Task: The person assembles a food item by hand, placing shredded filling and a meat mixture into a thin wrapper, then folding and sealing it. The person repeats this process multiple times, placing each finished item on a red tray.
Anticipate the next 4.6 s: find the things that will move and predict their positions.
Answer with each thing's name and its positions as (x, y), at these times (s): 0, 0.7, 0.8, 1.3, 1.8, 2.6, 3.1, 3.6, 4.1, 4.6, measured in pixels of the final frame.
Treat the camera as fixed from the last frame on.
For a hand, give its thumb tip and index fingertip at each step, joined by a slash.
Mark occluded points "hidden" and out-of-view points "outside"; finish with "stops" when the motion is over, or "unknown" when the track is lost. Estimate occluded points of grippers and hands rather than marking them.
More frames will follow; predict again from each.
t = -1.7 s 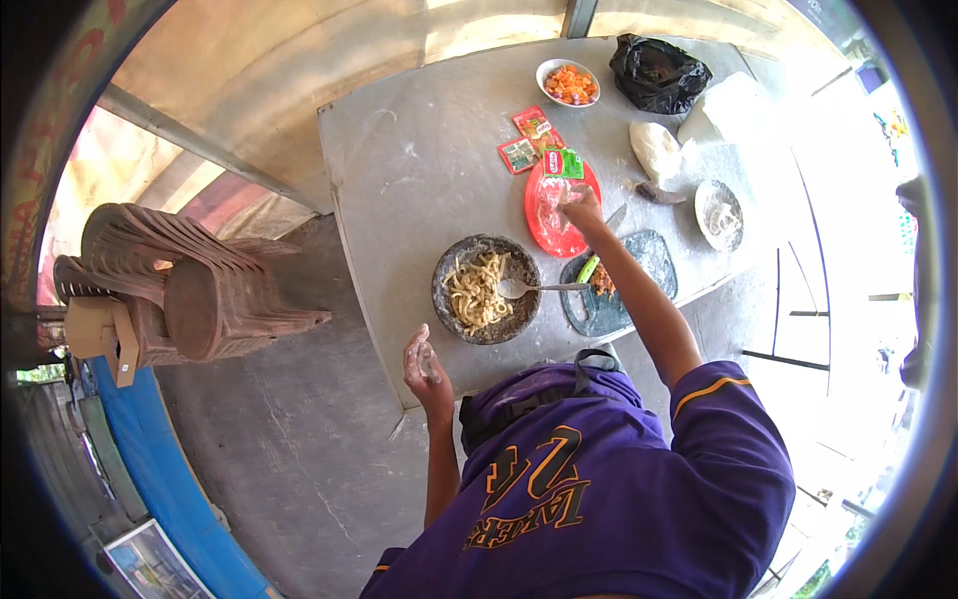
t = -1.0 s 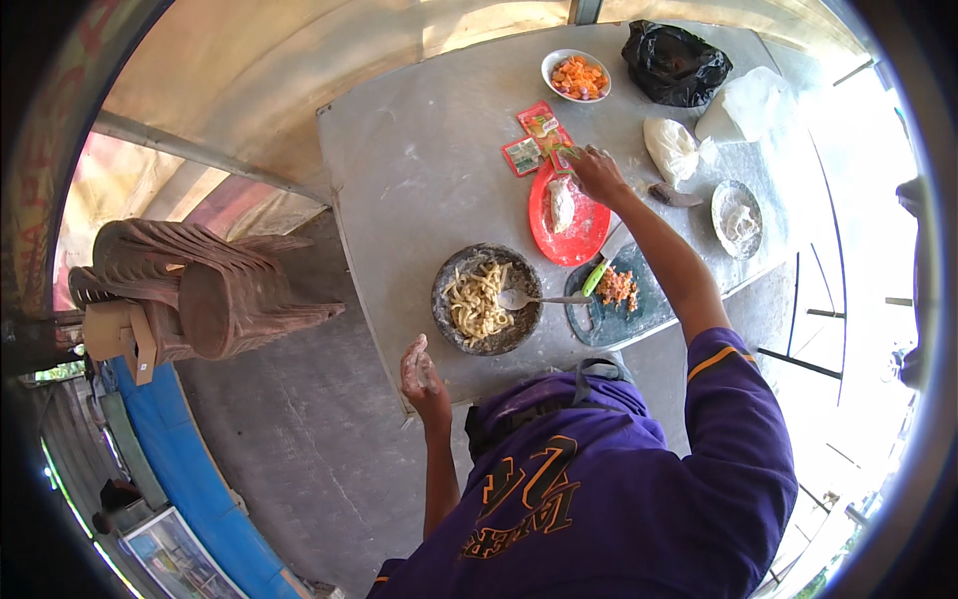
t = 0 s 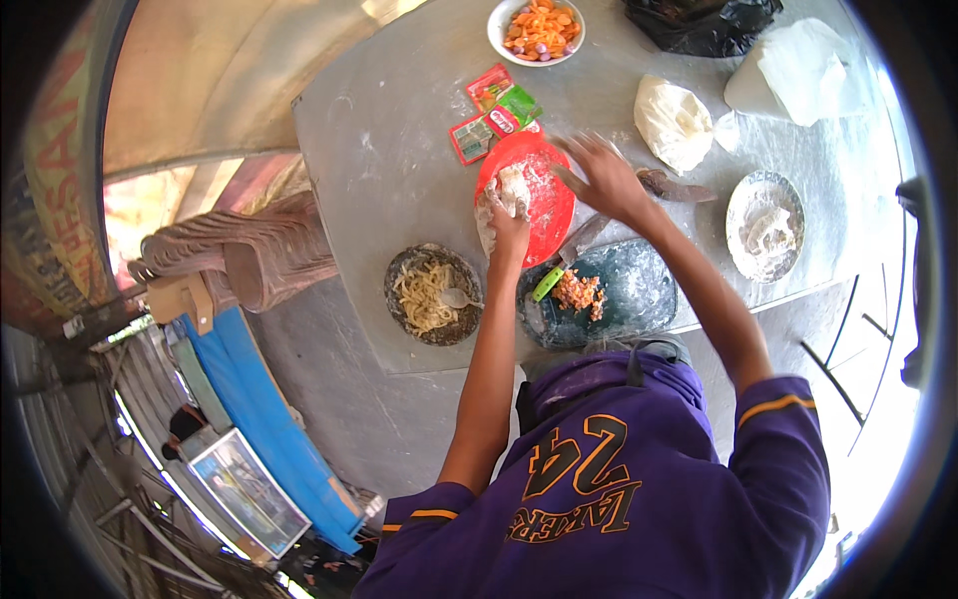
left hand: (522, 198)/(495, 177) (519, 202)/(516, 196) (501, 187)/(499, 182) (550, 214)/(534, 171) (539, 210)/(529, 163) (501, 187)/(489, 163) (505, 184)/(496, 162) (503, 178)/(497, 170) stops
right hand: (560, 174)/(552, 142) (640, 266)/(648, 238) stops

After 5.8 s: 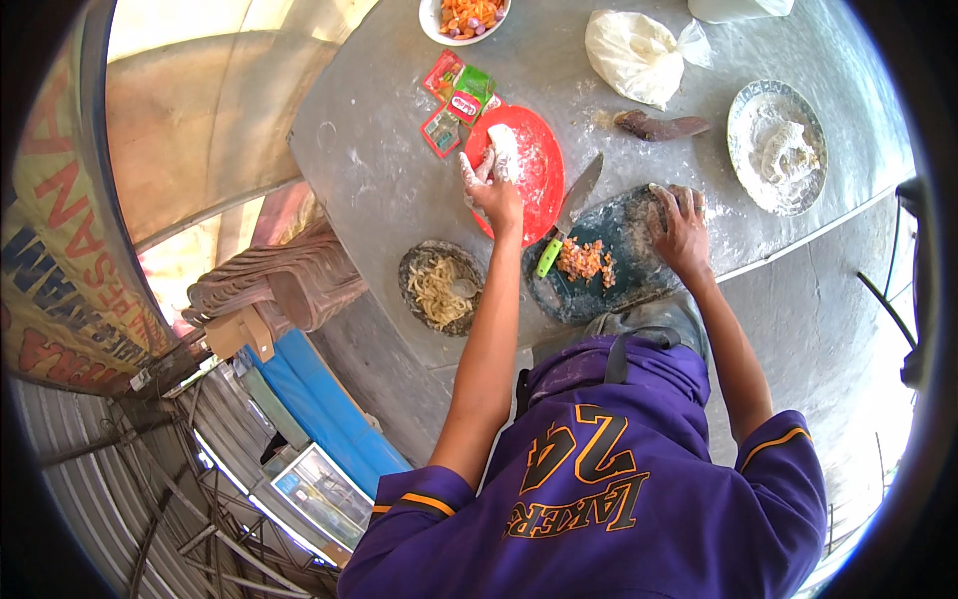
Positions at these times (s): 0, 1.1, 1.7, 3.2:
floured filled dough wrapper: (503, 153) (521, 170) (514, 153) (543, 167)
left hand: (503, 155)/(460, 153) (526, 168)/(477, 159) (525, 162)/(475, 150) (544, 188)/(527, 138)
right hand: (656, 218)/(656, 186) (544, 170)/(506, 147) (533, 139)/(492, 132) (567, 178)/(533, 145)

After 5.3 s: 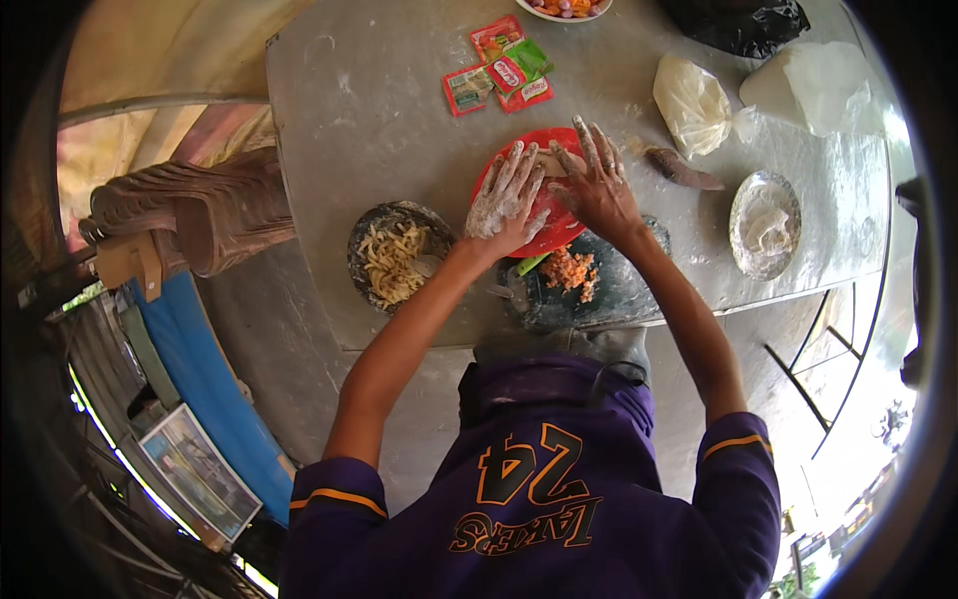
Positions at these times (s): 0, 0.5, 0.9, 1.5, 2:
left hand: (545, 209)/(540, 161) (537, 205)/(543, 158) (524, 178)/(540, 146) (524, 174)/(551, 145) (528, 181)/(551, 133)

